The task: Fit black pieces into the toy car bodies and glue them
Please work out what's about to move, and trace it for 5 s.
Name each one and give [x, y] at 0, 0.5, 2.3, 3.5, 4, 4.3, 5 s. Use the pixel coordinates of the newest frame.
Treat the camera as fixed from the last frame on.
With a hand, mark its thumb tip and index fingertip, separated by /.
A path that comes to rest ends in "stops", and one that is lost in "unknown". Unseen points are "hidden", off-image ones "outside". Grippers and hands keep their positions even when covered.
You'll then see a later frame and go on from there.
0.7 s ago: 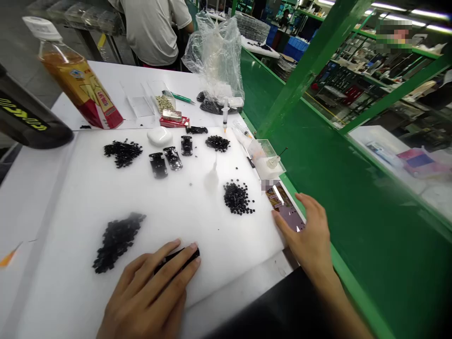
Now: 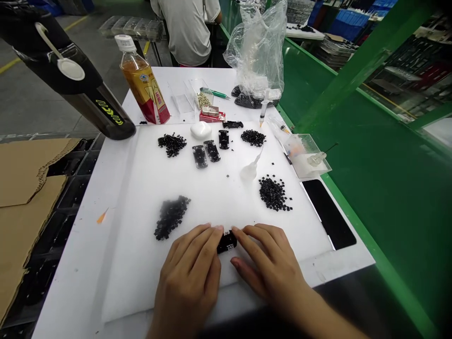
black toy car body: [225, 242] [223, 243] [390, 191] [415, 218] stops
black toy car body: hidden hidden [334, 119] [342, 145] [368, 187] [226, 237] [224, 240]
right hand: [239, 254]/[234, 231] [247, 251]/[239, 233] [371, 200]/[387, 194] [337, 147]/[341, 148] [318, 214]/[319, 203] [224, 230]/[216, 223] [266, 200]/[262, 200]

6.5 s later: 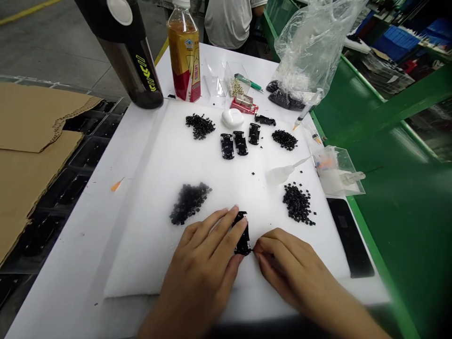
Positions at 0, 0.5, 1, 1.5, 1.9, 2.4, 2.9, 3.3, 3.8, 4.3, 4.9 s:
black toy car body: [242, 234] [240, 234] [239, 234] [234, 250] [235, 245] [240, 233] [241, 233] [240, 231] [238, 231] [240, 233] [239, 237]
white glue bottle with needle tip: [279, 175] [279, 175] [279, 175] [279, 175] [279, 175] [279, 175] [279, 175] [279, 175] [279, 175] [279, 175] [325, 210]
small black plastic piece: hidden hidden hidden [199, 212] [215, 211] [267, 226] [270, 230] hidden hidden hidden hidden
left hand: [236, 247]/[249, 222] [237, 248]/[247, 222] [237, 250]/[245, 222] [234, 269]/[238, 255] [228, 266]/[236, 260] [233, 252]/[243, 237] [230, 249]/[247, 232] [222, 247]/[242, 226] [226, 247]/[242, 226] [222, 247]/[243, 227] [230, 252]/[233, 222]
right hand: [264, 254]/[258, 255] [264, 259]/[249, 252] [275, 253]/[264, 245] [207, 211]/[201, 215] [224, 212]/[224, 217] [270, 235]/[274, 229] [276, 236]/[273, 236] [257, 263]/[241, 255] [259, 273]/[239, 258] [274, 252]/[264, 245] [334, 193]/[312, 194]

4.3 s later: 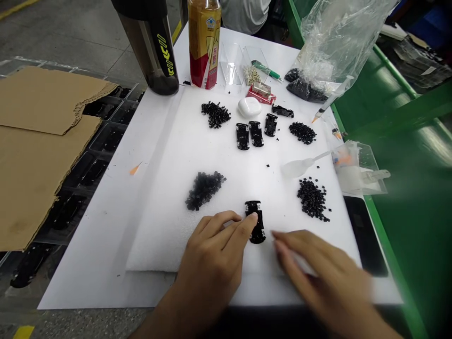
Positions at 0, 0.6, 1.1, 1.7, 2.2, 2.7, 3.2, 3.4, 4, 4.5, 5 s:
white glue bottle with needle tip: [296, 168] [346, 205] [339, 225] [331, 224] [335, 224] [333, 225] [332, 225] [331, 226] [340, 225] [345, 226] [334, 223]
left hand: [236, 233]/[258, 215] [243, 238]/[248, 211] [250, 228]/[263, 222] [250, 227]/[261, 221] [247, 223]/[262, 223] [254, 221]/[262, 228] [253, 221]/[261, 228] [254, 221]/[262, 228] [255, 222]/[261, 229] [246, 234]/[258, 230] [252, 233]/[260, 237]
right hand: [288, 242]/[279, 234] [360, 188]/[332, 187] [335, 200]/[332, 222] [321, 201]/[331, 234] [326, 199]/[329, 226] [320, 205]/[332, 229] [321, 202]/[329, 227] [320, 202]/[331, 229] [330, 203]/[339, 229] [336, 203]/[337, 224] [318, 201]/[324, 215]

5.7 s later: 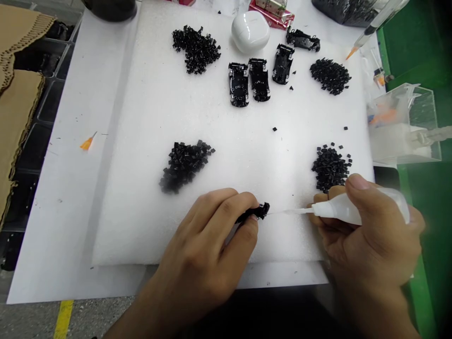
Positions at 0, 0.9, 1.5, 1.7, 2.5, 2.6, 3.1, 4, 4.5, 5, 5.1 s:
black toy car body: [253, 213] [250, 210] [244, 207] [245, 207] [255, 206] [257, 206] [255, 206] [247, 211] stops
white glue bottle with needle tip: [360, 207] [381, 200] [302, 135] stops
thin metal rod: hidden hidden hidden outside [447, 184] [339, 195] [306, 195] [310, 213] [309, 215] outside outside
left hand: [245, 220]/[254, 231] [242, 221]/[255, 223] [240, 223]/[275, 221] [237, 222]/[275, 222] [247, 215]/[261, 208] [247, 215]/[261, 209] [245, 214]/[257, 208] [242, 220]/[256, 227] [242, 219]/[256, 227] [241, 215]/[262, 208] [239, 220]/[265, 213]
right hand: [343, 179]/[347, 199] [383, 169]/[380, 204] [311, 145]/[333, 113] outside unknown

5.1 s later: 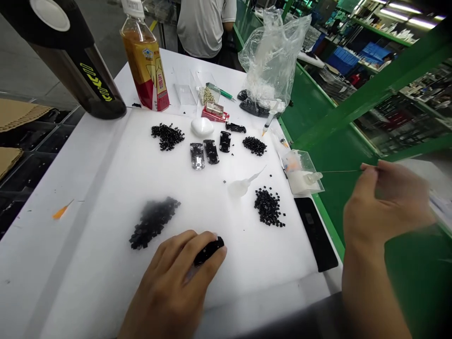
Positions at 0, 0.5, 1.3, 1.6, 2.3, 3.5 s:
black toy car body: [207, 251] [204, 247] [210, 250] [210, 251] [216, 254] [204, 254]
thin metal rod: [341, 171] [327, 174] stops
left hand: [202, 263]/[222, 251] [204, 264]/[226, 254] [210, 265]/[231, 256] [205, 265]/[230, 257] [213, 261]/[232, 242] [186, 257]/[205, 251]
right hand: [366, 168]/[378, 161] [330, 187]/[356, 168] [321, 239]/[323, 213] [325, 238]/[325, 213] [349, 243]/[346, 231] [202, 265]/[196, 234]

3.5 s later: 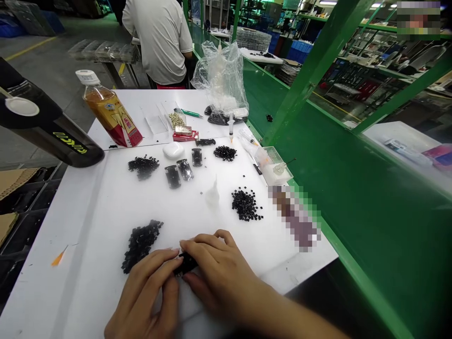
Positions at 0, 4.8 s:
black toy car body: [269, 118] [360, 143]
right hand: [187, 273]/[176, 247] [348, 143]/[344, 145]

